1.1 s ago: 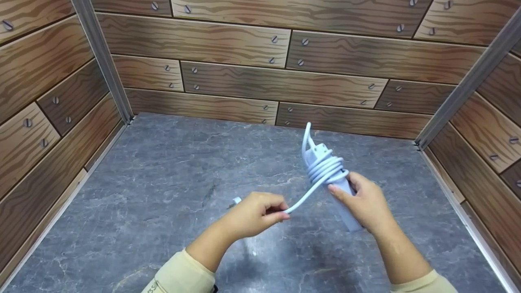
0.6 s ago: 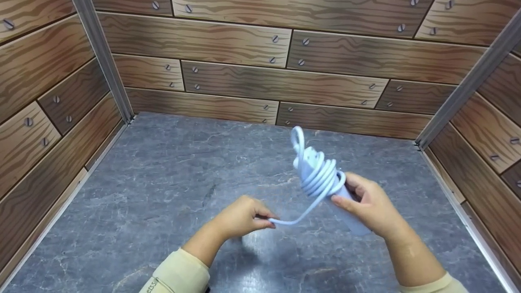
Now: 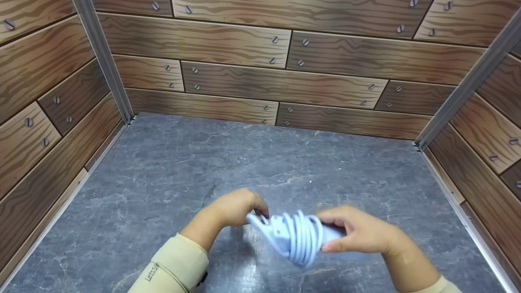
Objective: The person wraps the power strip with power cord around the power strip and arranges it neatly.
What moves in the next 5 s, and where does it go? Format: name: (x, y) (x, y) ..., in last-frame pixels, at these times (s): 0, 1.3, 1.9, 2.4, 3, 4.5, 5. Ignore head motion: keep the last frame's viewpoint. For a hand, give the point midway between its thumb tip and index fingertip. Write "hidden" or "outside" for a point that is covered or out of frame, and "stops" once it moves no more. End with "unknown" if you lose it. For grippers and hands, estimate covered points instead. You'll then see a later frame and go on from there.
light blue power strip with cord: (308, 238) (295, 227) (293, 227) (299, 213) (296, 212) (289, 221) (291, 224)
left hand: (273, 222) (281, 202) (283, 199) (291, 211) (288, 224) (273, 230) (269, 240)
right hand: (322, 242) (311, 237) (309, 235) (311, 222) (306, 220) (302, 225) (303, 232)

